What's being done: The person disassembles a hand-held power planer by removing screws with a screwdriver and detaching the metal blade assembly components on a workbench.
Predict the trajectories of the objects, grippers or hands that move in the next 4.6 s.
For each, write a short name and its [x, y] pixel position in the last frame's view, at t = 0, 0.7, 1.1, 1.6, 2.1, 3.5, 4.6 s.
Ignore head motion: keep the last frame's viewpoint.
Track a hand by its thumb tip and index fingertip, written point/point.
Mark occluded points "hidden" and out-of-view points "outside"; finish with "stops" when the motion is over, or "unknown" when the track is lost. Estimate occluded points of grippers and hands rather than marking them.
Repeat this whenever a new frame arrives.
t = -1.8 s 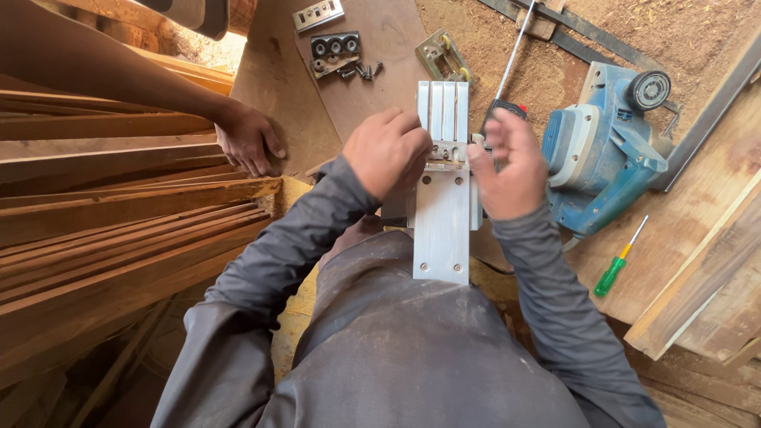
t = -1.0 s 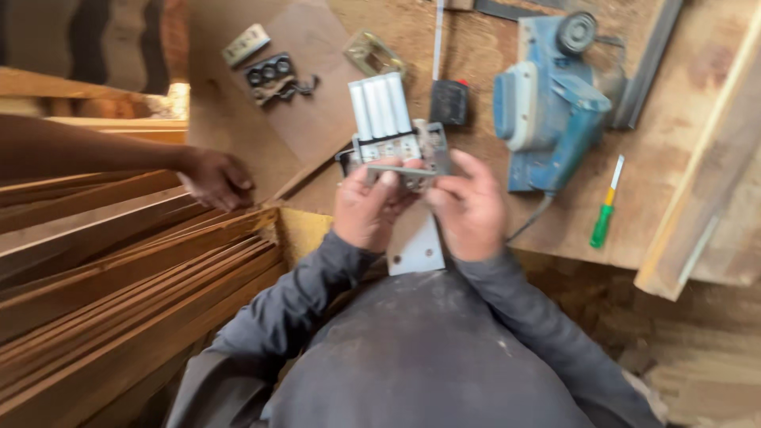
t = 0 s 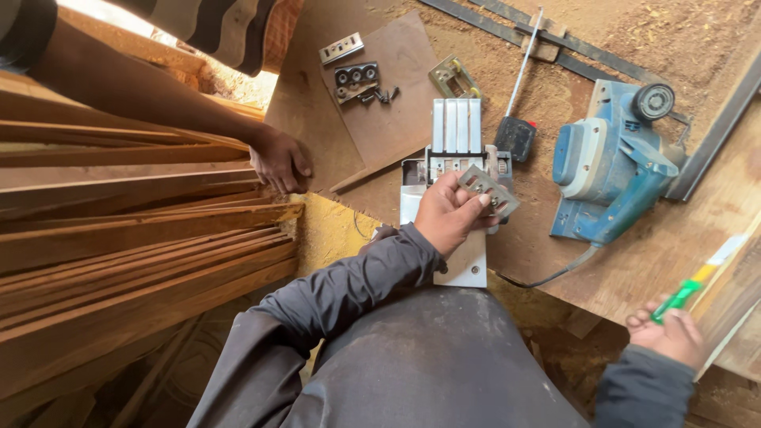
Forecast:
slotted metal blade plate: [489, 194] [483, 183] [487, 183] [491, 181] [497, 180] [492, 182] [494, 175]
green and yellow screwdriver: [697, 282] [553, 276] [534, 260] [536, 262] [530, 261] [559, 247] [546, 249]
left hand: [484, 198]/[485, 179] [478, 191]/[480, 175] [482, 191]/[482, 178] [490, 190]/[491, 180] [495, 187]/[497, 176] [490, 190]/[488, 181] [493, 180]/[488, 175]
right hand: [666, 312]/[665, 299] [556, 319]/[572, 289] [538, 296]/[551, 268] [555, 300]/[543, 260] [530, 294]/[522, 258] [552, 280]/[549, 251] [534, 266]/[530, 236]

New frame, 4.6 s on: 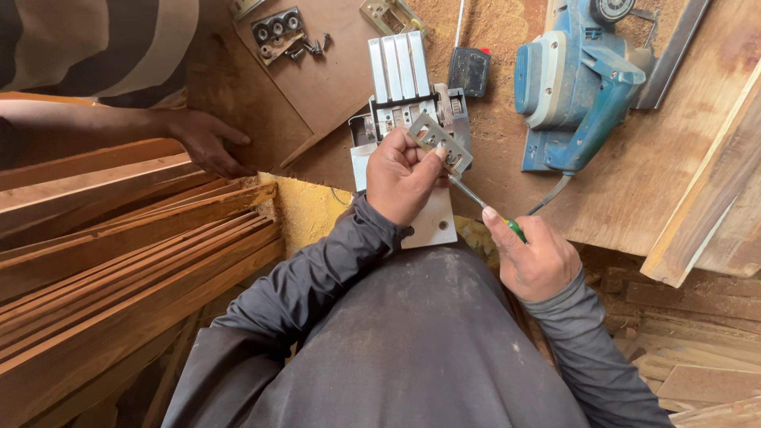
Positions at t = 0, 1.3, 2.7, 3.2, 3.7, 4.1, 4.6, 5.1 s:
green and yellow screwdriver: [503, 219] [508, 224] [508, 233] [501, 230] [499, 225] [535, 248] [509, 227] [502, 239]
right hand: [499, 233]/[486, 206] [505, 238]/[493, 214] [499, 249]/[501, 223] [497, 244]/[489, 221] [498, 238]/[482, 216] [527, 249]/[523, 233] [503, 238]/[493, 218] [502, 248]/[491, 229]

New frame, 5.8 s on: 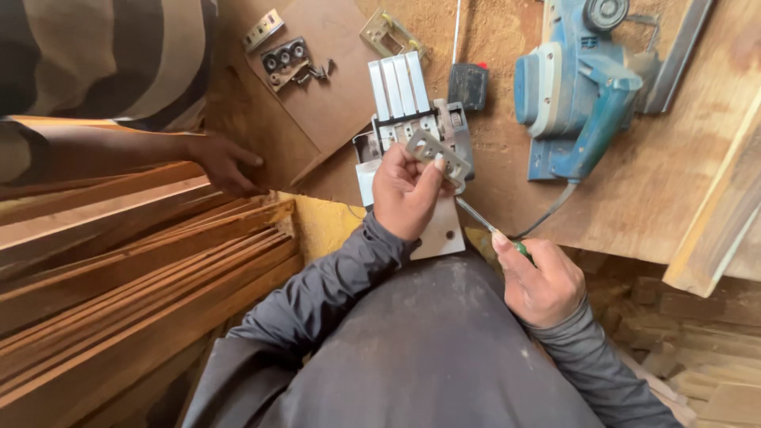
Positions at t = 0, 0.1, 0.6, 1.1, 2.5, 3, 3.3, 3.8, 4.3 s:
slotted metal blade plate: [439, 158] [438, 153] [434, 148] [430, 145] [417, 132] [417, 140] [418, 141] [419, 144] [419, 149]
green and yellow screwdriver: [507, 239] [534, 237] [617, 204] [610, 209] stops
left hand: [438, 162]/[433, 155] [438, 161]/[433, 154] [432, 160]/[426, 144] [431, 154]/[424, 139] [376, 130]/[380, 128] [380, 135]/[379, 130] [380, 136]/[378, 129] [382, 137]/[377, 131] [385, 141]/[377, 137]
right hand: [513, 247]/[502, 229] [538, 237]/[531, 220] [605, 222]/[627, 199] [644, 214]/[689, 193] [443, 125]/[446, 117] [442, 129]/[445, 124] [443, 129]/[445, 127] [442, 129]/[447, 131] [437, 132]/[447, 134]

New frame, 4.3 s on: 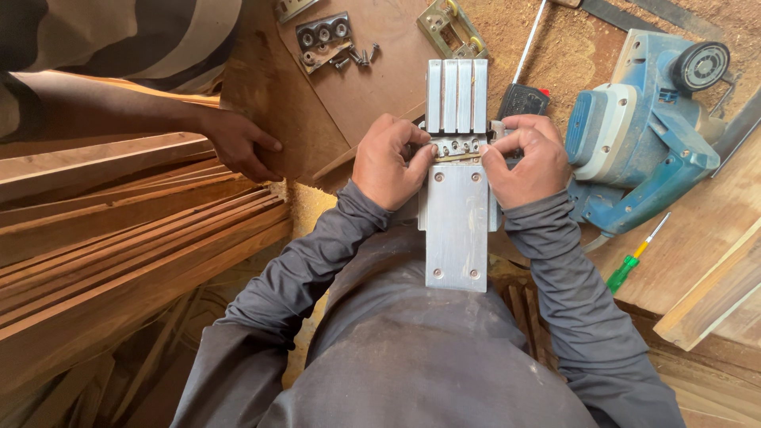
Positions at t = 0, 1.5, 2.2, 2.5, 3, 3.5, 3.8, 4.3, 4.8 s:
slotted metal blade plate: [458, 157] [465, 154] [467, 152] [470, 151] [468, 145] [460, 150] stops
grey power planer with silver sole: [457, 178] [457, 178] [457, 178] [461, 171] [463, 172] [461, 172] [455, 183] [459, 200] [463, 206]
left hand: [430, 150]/[422, 143] [444, 153]/[471, 138] [444, 153]/[472, 140] [443, 155]/[473, 140] [453, 160]/[474, 148] [409, 166]/[412, 125] [420, 265]/[378, 178] [433, 312]/[386, 223] [433, 304]/[390, 222]
right hand: [488, 149]/[497, 152] [505, 166]/[486, 146] [523, 140]/[523, 117] [516, 136]/[513, 123] [515, 135]/[507, 118] [516, 135]/[507, 119] [514, 131]/[506, 120] [517, 126]/[511, 113] [522, 122]/[519, 114]

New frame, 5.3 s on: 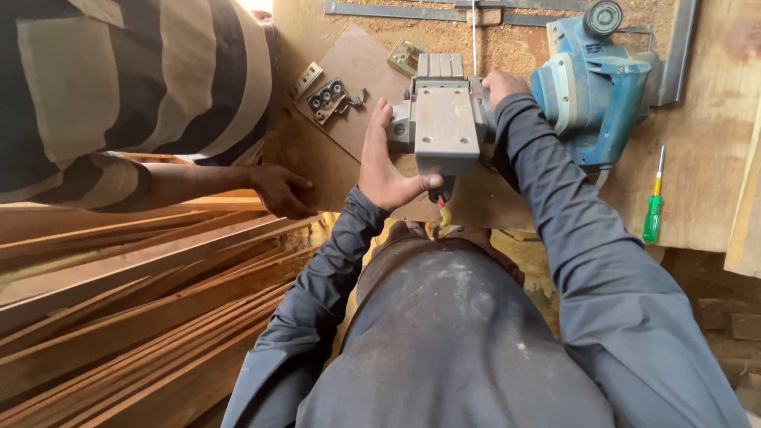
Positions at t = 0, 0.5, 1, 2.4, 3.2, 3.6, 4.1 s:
grey power planer with silver sole: [444, 121] [446, 114] [442, 109] [437, 112] [431, 111] [428, 112] [433, 116]
left hand: [438, 180]/[383, 106] [444, 166]/[387, 96] [443, 164]/[383, 96] [452, 161]/[377, 112] [451, 157]/[378, 117] [448, 157]/[376, 118] [448, 169]/[378, 122]
right hand: [487, 85]/[488, 84] [488, 76]/[487, 76] [486, 74]/[484, 74] [466, 66]/[465, 64] [454, 67]/[454, 68] [452, 67]/[451, 68] [458, 77]/[459, 76]

